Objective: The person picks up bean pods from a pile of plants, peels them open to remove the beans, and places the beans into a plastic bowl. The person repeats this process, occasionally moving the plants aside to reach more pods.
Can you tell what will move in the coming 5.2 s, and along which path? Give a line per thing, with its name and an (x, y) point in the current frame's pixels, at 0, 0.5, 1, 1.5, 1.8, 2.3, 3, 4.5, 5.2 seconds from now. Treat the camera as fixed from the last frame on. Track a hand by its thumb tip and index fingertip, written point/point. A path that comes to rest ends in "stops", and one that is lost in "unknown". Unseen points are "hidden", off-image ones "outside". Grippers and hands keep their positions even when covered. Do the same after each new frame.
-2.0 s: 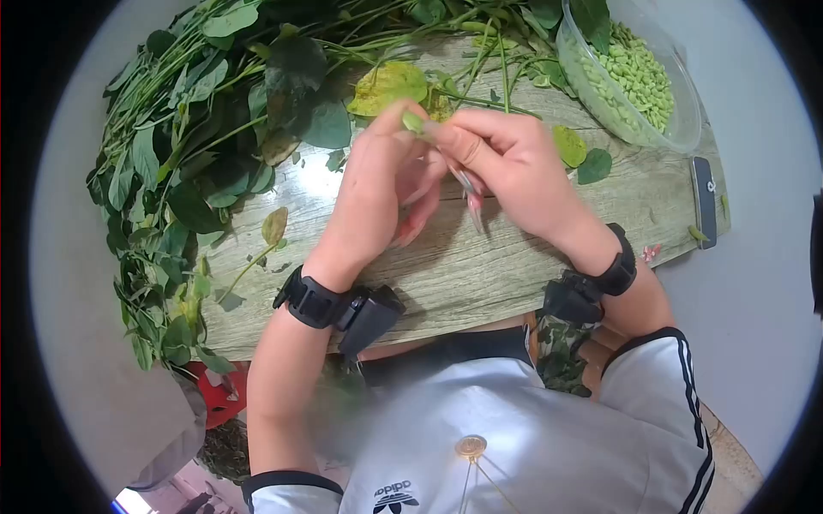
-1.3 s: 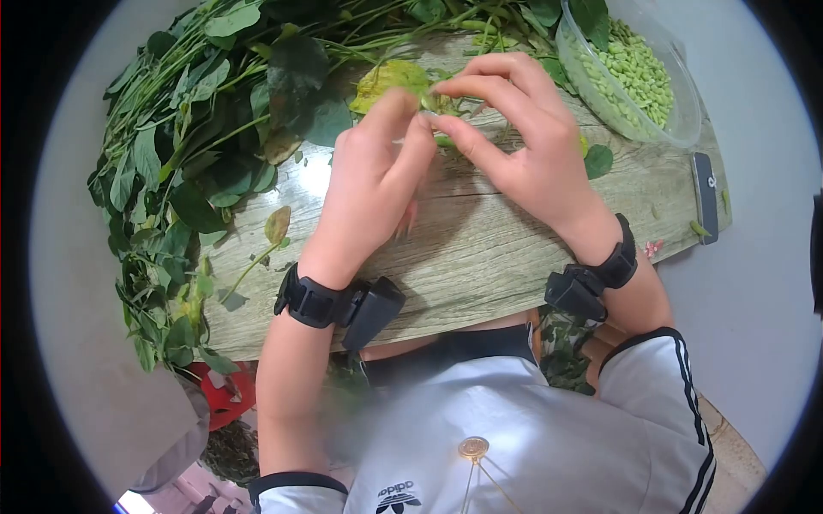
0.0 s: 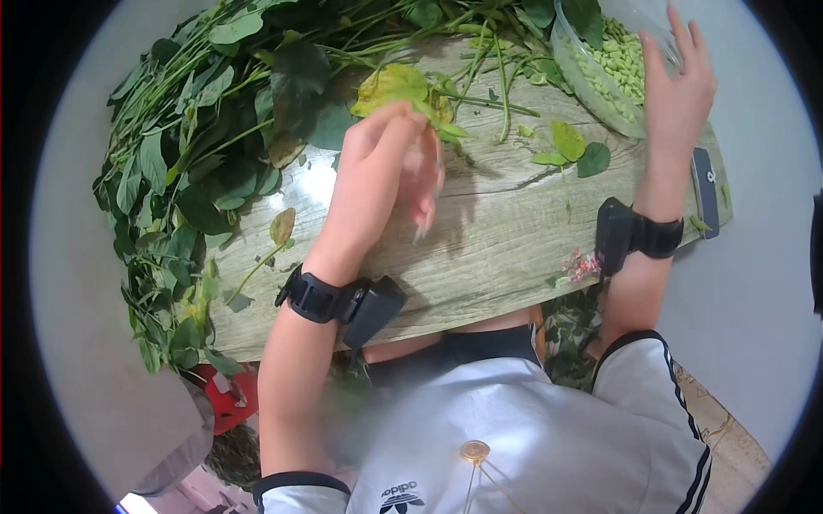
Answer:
green bean pod: (447, 128) (446, 120) (476, 134) (474, 129) (468, 120) (467, 151) (467, 147) (457, 143) (443, 117)
left hand: (415, 119)/(425, 143) (435, 127)/(442, 154) (464, 151)/(462, 157) (473, 145)/(476, 178) (463, 135)/(473, 168) (451, 158)/(467, 184) (459, 149)/(464, 178) (442, 141)/(437, 169) (426, 100)/(439, 142)
right hand: (612, 17)/outside (467, 135)/(472, 139) (492, 103)/(487, 103) (478, 101)/(456, 100) (477, 96)/(447, 107) (470, 104)/(435, 121) (458, 106)/(442, 85) (452, 129)/(451, 148) (458, 133)/(466, 139)

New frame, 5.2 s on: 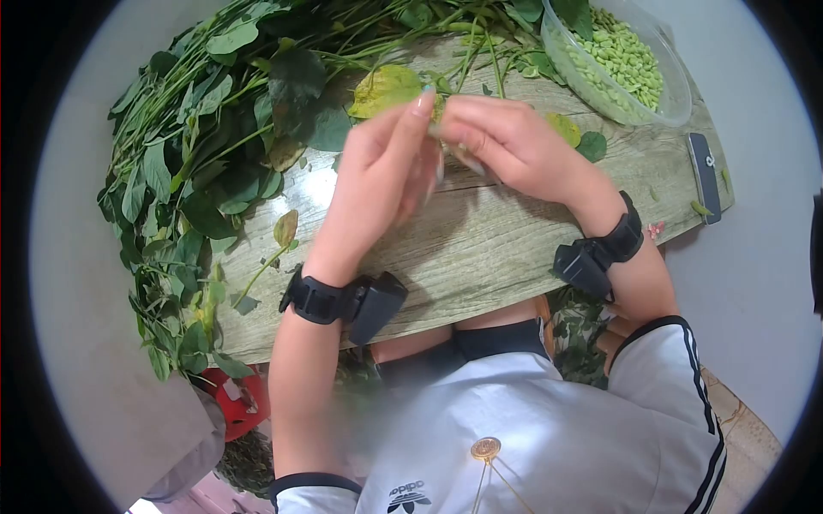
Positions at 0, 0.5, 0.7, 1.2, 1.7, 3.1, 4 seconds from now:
green bean pod: (436, 113) (437, 142) (425, 124) (434, 121) (450, 150) hidden (448, 162)
left hand: (417, 98)/(433, 138) (417, 95)/(423, 185) (407, 92)/(434, 160) (417, 100)/(435, 136) (440, 130)/(447, 159) (413, 114)/(402, 140) (363, 86)/(389, 97)
right hand: (450, 128)/(459, 134) (471, 98)/(468, 90) (475, 92)/(477, 90) (446, 137)/(451, 140) (449, 135)/(457, 182) (693, 38)/(685, 22) (476, 106)/(452, 88)

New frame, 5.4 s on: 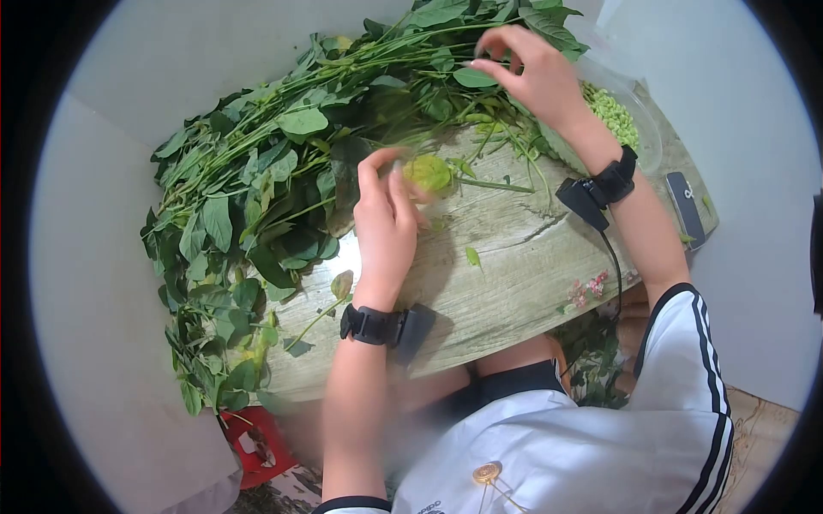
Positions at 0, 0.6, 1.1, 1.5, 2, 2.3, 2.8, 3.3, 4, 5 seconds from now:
green bean pod: hidden (473, 118) (469, 119) (484, 139) (469, 179) (466, 186) (453, 184) (454, 190) (455, 200) hidden
left hand: (415, 178)/(408, 168) (413, 187)/(411, 169) (460, 167)/(459, 122) (467, 137)/(448, 124) (458, 183)/(474, 198) (466, 207)/(469, 203) (455, 196)/(463, 218) (455, 198)/(461, 224) (447, 201)/(458, 230) (448, 188)/(471, 236)
right hand: (470, 64)/(496, 63) (468, 127)/(475, 104) (474, 126)/(475, 107) (487, 141)/(494, 114) (474, 185)/(457, 144) (471, 180)/(446, 168) (475, 187)/(464, 185) (477, 195)/(477, 193) (474, 212)/(466, 195) (629, 103)/(639, 159)

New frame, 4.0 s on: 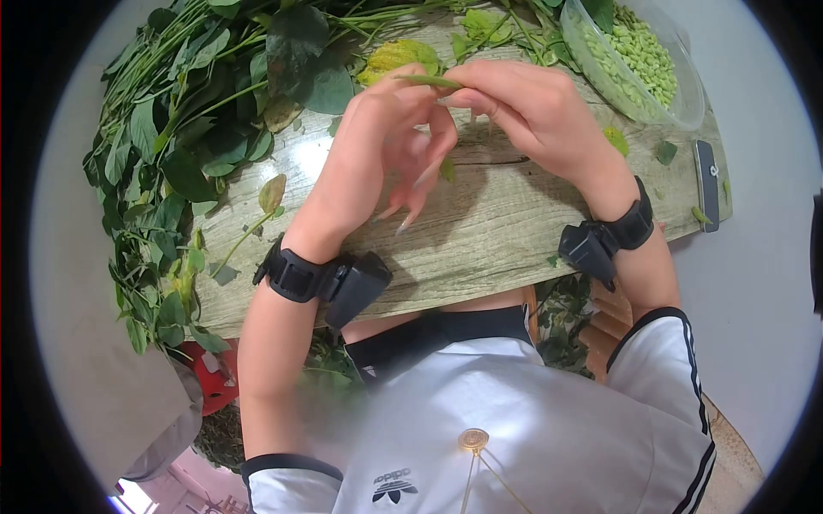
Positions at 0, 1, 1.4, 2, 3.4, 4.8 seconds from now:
left hand: (414, 79)/(429, 128) (420, 63)/(448, 141) (449, 100)/(464, 82) (302, 74)/(315, 52) (362, 44)/(388, 69) (410, 70)/(389, 147)
right hand: (459, 106)/(450, 80) (729, 32)/(748, 108) outside outside (433, 80)/(451, 113) (414, 266)/(415, 264)

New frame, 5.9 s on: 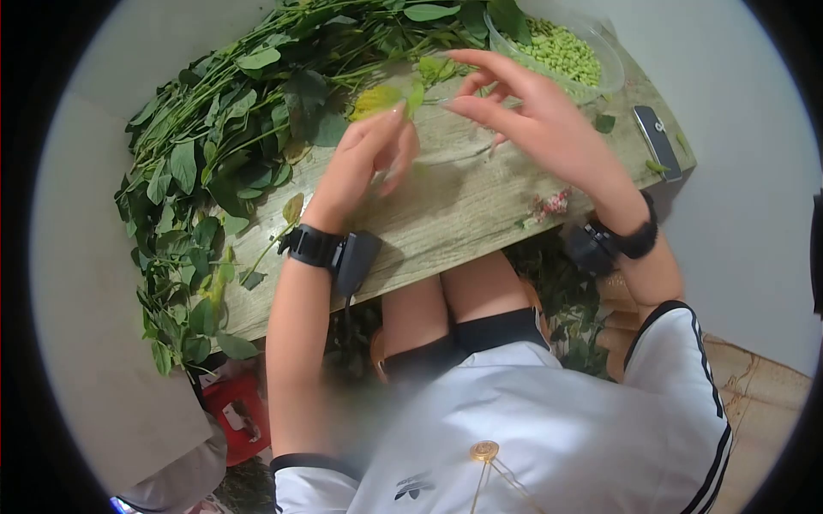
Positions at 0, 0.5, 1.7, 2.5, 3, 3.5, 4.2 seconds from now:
green bean pod: (414, 99) (403, 102) (402, 110) (399, 108) (405, 111) (397, 106) (413, 109)
left hand: (391, 105)/(401, 147) (374, 94)/(403, 151) (383, 106)/(394, 142) (386, 98)/(400, 136) (380, 99)/(402, 127) (379, 97)/(401, 127) (331, 90)/(360, 99)
right hand: (455, 109)/(444, 84) (413, 95)/(390, 64) (410, 119)/(416, 109) (407, 103)/(425, 140) (409, 94)/(429, 136) (400, 138)/(404, 156) (413, 103)/(414, 124)

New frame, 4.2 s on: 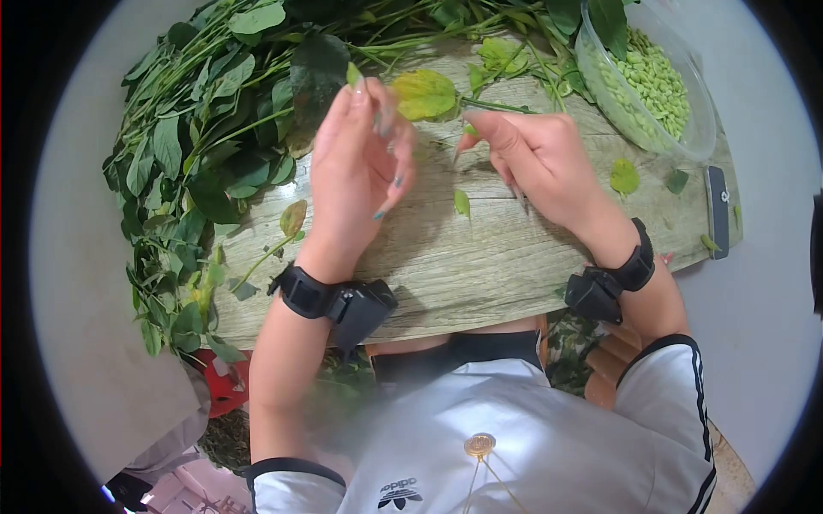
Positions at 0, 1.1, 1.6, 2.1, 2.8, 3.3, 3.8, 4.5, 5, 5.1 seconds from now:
green bean pod: (471, 130) hidden (461, 139) (450, 118) (444, 130) (473, 145) (452, 147) (422, 150) stops
left hand: (350, 84)/(394, 102) (451, 127)/(462, 176) (447, 132)/(454, 172) (455, 142)/(446, 144) (436, 129)/(446, 145) (451, 122)/(455, 155) (401, 96)/(460, 131) (344, 88)/(349, 47) (349, 70)/(339, 18) (350, 71)/(338, 20)
right hand: (474, 126)/(467, 148) (468, 136)/(465, 146) (472, 114)/(466, 170) (476, 109)/(497, 171) (462, 128)/(465, 167) (608, 43)/(625, 41) (793, 282)/(772, 308) (365, 24)/(379, 5) (359, 18)/(370, 3) (359, 21)/(369, 4)

